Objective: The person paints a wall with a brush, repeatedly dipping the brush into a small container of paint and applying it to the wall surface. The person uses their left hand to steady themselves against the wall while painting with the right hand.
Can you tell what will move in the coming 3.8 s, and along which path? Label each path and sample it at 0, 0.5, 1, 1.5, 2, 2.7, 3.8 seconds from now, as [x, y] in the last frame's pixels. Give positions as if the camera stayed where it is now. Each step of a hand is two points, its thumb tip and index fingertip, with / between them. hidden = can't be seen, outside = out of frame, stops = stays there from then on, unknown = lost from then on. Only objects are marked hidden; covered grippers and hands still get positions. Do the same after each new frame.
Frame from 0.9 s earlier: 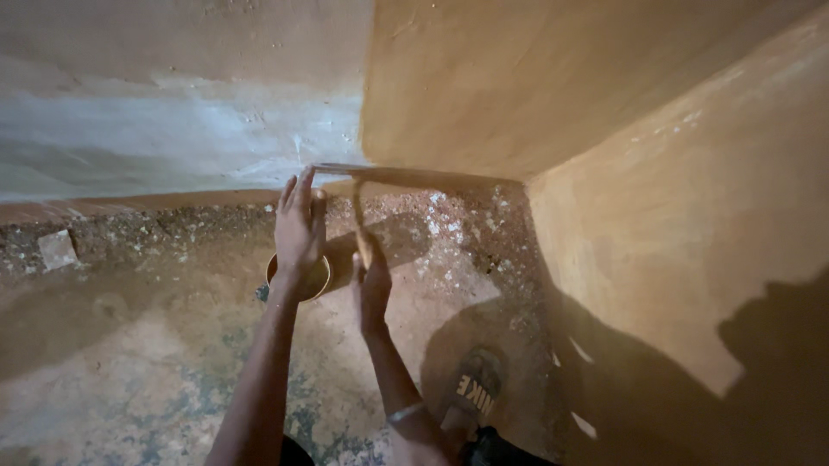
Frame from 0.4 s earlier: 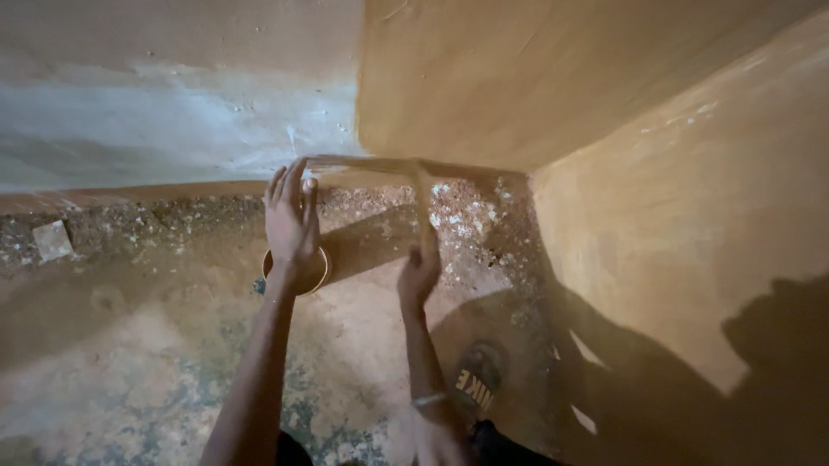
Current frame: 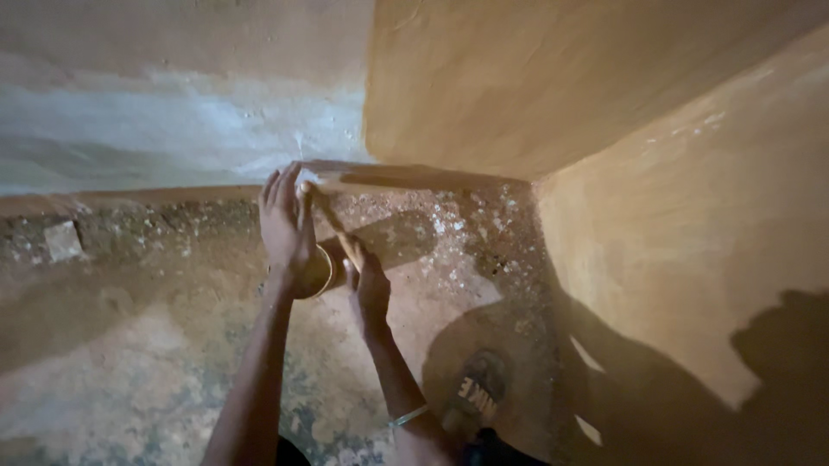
wooden-handled paintbrush: [334, 224] [426, 207] [334, 219] [355, 214] [439, 212] [452, 212] [345, 240]
left hand: [307, 183]/[297, 162] [303, 182]/[298, 163] [301, 180]/[298, 160] [307, 181]/[302, 160] [309, 178]/[307, 161] [317, 180]/[315, 161] [322, 179]/[323, 159]
right hand: [350, 254]/[361, 234] [401, 248]/[408, 235] [355, 248]/[357, 225] [365, 250]/[372, 231] [413, 247]/[430, 231] [425, 245]/[442, 229] [353, 257]/[359, 235]

